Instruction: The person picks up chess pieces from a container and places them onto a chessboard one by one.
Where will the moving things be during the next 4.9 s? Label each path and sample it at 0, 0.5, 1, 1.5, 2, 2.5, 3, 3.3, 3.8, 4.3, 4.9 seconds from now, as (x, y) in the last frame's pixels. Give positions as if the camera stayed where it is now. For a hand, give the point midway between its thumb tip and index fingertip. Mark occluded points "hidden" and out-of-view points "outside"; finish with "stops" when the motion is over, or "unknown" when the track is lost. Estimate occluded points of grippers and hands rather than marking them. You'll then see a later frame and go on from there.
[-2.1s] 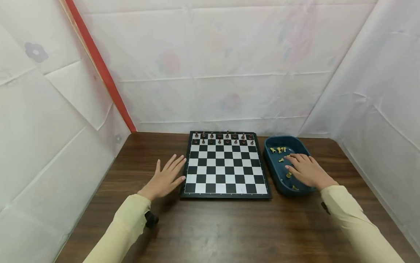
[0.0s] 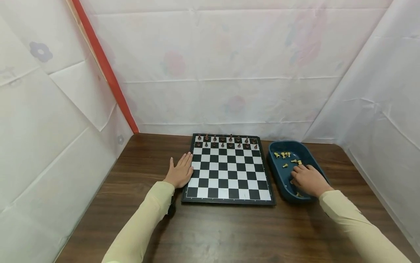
gold chess rook: (292, 182) (292, 182) (292, 182) hidden hidden hidden hidden hidden hidden hidden (266, 193)
right hand: (288, 181) (289, 181) (289, 181) (292, 180) (292, 180) (290, 178) (277, 177) (268, 181) (261, 191) (260, 192) (270, 177)

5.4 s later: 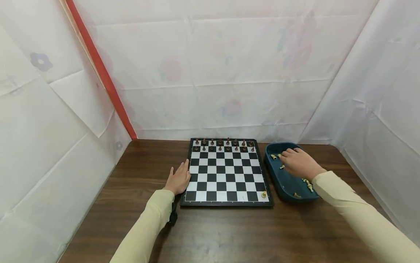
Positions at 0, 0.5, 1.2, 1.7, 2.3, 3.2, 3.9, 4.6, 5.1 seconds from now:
gold chess pawn: (282, 167) (282, 167) hidden hidden hidden hidden (261, 185) stops
right hand: (278, 166) (277, 166) (275, 167) (275, 167) (277, 166) (265, 174) (255, 185) (254, 186) (263, 174)

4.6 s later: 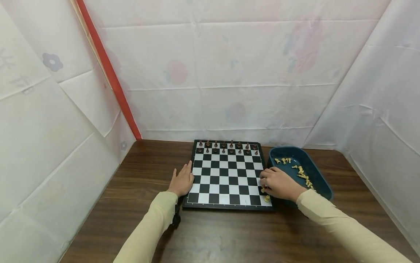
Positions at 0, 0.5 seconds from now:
right hand: (258, 190) (266, 178)

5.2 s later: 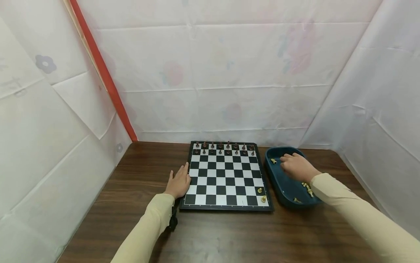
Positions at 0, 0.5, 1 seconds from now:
right hand: (279, 172) (272, 171) (260, 174)

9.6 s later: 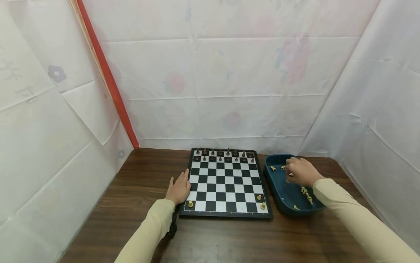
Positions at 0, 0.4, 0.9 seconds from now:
tall gold chess king: (289, 176) (277, 175) (262, 173)
right hand: (282, 179) (271, 176) (256, 176)

